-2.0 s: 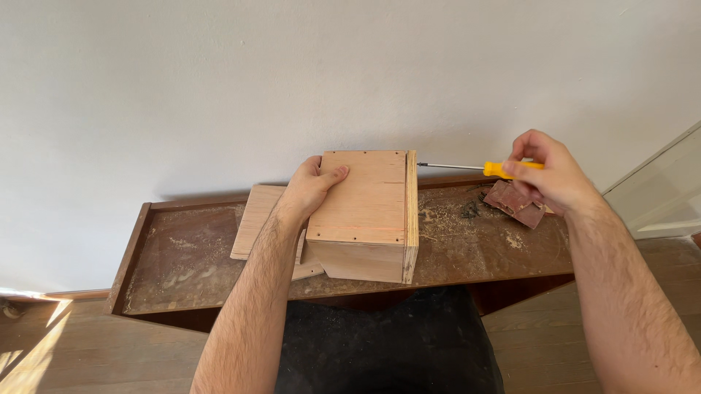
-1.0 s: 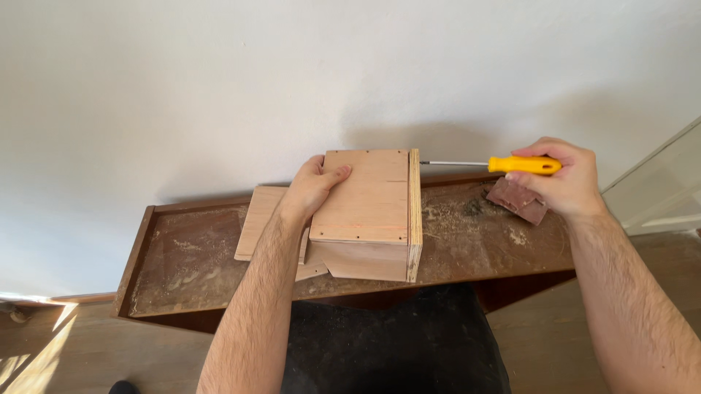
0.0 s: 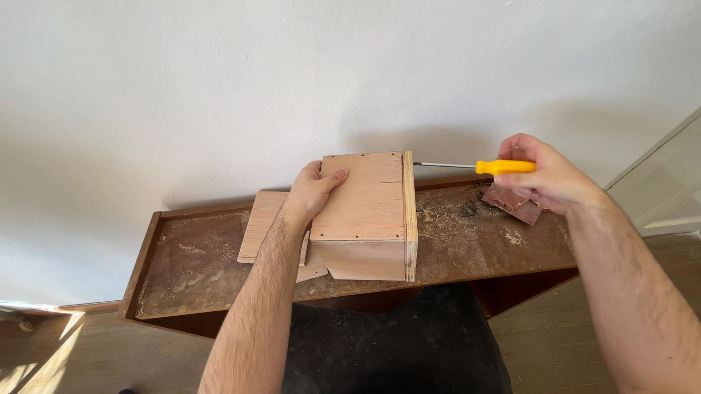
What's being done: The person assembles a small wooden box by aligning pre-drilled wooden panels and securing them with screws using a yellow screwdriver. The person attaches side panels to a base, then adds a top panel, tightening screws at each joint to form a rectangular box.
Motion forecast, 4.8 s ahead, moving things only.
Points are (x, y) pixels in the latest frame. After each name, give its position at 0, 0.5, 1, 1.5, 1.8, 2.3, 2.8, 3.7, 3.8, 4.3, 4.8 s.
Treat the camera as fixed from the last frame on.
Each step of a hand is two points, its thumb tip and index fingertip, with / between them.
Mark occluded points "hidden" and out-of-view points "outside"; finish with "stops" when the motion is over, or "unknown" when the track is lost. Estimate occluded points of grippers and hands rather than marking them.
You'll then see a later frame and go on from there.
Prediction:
right hand: (498, 182)/(501, 159) (487, 164)/(486, 181) (496, 173)/(508, 154) (510, 174)/(514, 147) (506, 172)/(511, 150) (504, 176)/(504, 155) (494, 158)/(491, 161) (496, 151)/(496, 162) (498, 172)/(502, 154) (487, 166)/(499, 157) (487, 171)/(496, 167)

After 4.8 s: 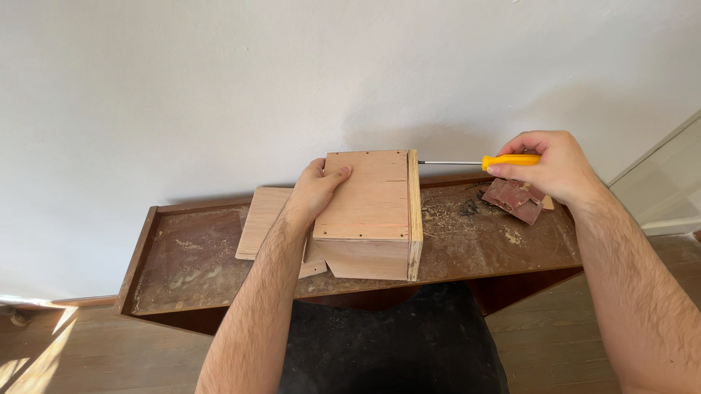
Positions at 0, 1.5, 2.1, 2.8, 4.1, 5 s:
yellow screwdriver: (486, 163) (499, 208) (499, 228) stops
left hand: (349, 166)/(342, 169) (350, 210)/(347, 199) (346, 202)/(345, 191) stops
right hand: (490, 169)/(500, 165) (508, 206)/(506, 210) (512, 244)/(524, 222) (516, 247)/(528, 234) (503, 252)/(509, 220) (508, 244)/(520, 227)

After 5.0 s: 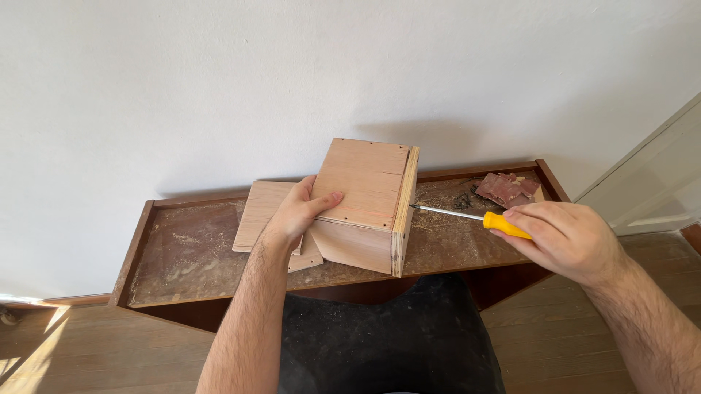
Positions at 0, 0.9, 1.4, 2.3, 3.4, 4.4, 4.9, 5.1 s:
right hand: (498, 235)/(509, 218) (489, 229)/(494, 219) (487, 226)/(497, 215) (483, 236)/(487, 228) (485, 222)/(496, 212) (482, 232)/(487, 219) (475, 228)/(494, 214) (477, 231)/(494, 220)

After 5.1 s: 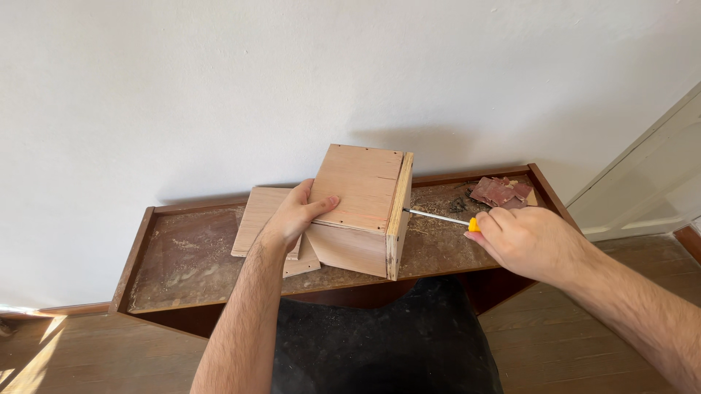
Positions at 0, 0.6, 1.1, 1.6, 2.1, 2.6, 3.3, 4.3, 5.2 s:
partly assembled plywood box: (360, 210) (360, 210) (360, 210) (360, 210) (386, 212) (394, 223) (392, 225) (388, 204) (387, 206)
yellow screwdriver: (472, 223) (472, 223) (478, 228) (474, 201) (467, 191) (464, 211) (431, 159) (433, 213) (436, 230)
plain plywood panel: (263, 222) (263, 222) (263, 222) (263, 222) (263, 222) (263, 222) (263, 222) (263, 222) (246, 222)
left hand: (338, 197)/(337, 189) (337, 198)/(336, 189) (337, 198)/(336, 190) (355, 154)/(328, 165) (378, 186)/(350, 177) (364, 239)/(346, 231) (367, 269)/(357, 243) (355, 289)/(338, 236) (233, 222)/(217, 237)
right hand: (471, 232)/(487, 221) (471, 232)/(495, 243) (477, 239)/(487, 232) (473, 208)/(464, 215) (447, 199)/(451, 167) (436, 224)/(439, 194) (417, 172)/(435, 175) (425, 194)/(435, 199) (428, 207)/(441, 216)

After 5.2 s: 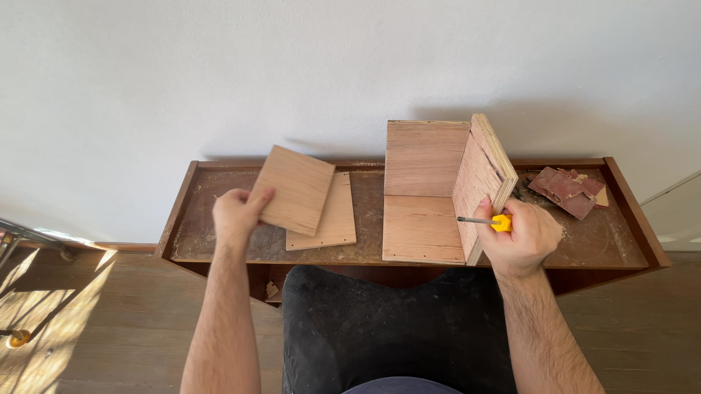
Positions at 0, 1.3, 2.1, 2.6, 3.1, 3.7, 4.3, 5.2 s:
partly assembled plywood box: (441, 189) (444, 202) (450, 203) (450, 203) (450, 203) (450, 203) (466, 234) (430, 233)
yellow screwdriver: (494, 222) (505, 264) (346, 235) (371, 235) (421, 283) (464, 315) (525, 246) (459, 261)
plain plywood panel: (291, 190) (248, 211) stops
plywood panel with drilled holes: (329, 217) (329, 217) (328, 211) (320, 194) (357, 235) (419, 248) (467, 187) (417, 191)
left hand: (274, 188)/(258, 200) (313, 201)/(285, 191) (314, 192)/(304, 177) (293, 177)/(275, 158) (318, 218)/(316, 185) (358, 224)/(355, 194) (418, 168)/(408, 162) (392, 172)/(386, 165)
right hand: (489, 196)/(502, 208) (477, 243)/(507, 254) (346, 249)/(358, 230) (353, 241)/(374, 212) (387, 277)/(401, 272) (433, 307)/(434, 305) (487, 256)/(511, 220) (424, 264)/(441, 248)

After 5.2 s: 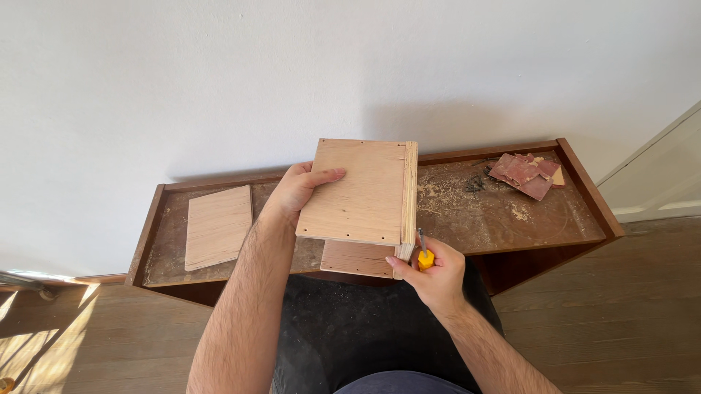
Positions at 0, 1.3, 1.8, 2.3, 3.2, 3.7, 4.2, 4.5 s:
partly assembled plywood box: (394, 230) (379, 230) (378, 229) (376, 224) (362, 210) (362, 210) (361, 203) (358, 199)
yellow screwdriver: (425, 254) (420, 259) (423, 259) (426, 258) (469, 197) stops
plywood panel with drilled holes: (354, 190) (341, 193) (337, 191) (325, 189) (261, 220) (269, 220) stops
left hand: (346, 175)/(343, 169) (334, 175)/(335, 170) (330, 175)/(332, 170) (316, 171)/(316, 164) (258, 211)/(230, 206) (420, 273)/(373, 219) (388, 246)/(372, 215) (375, 246)/(361, 216)
right hand: (392, 260)/(407, 243) (375, 268)/(396, 242) (375, 268)/(395, 242) (381, 270)/(401, 243) (457, 216)/(466, 204) (472, 183)/(481, 187) (427, 171)/(430, 167) (415, 174)/(416, 172)

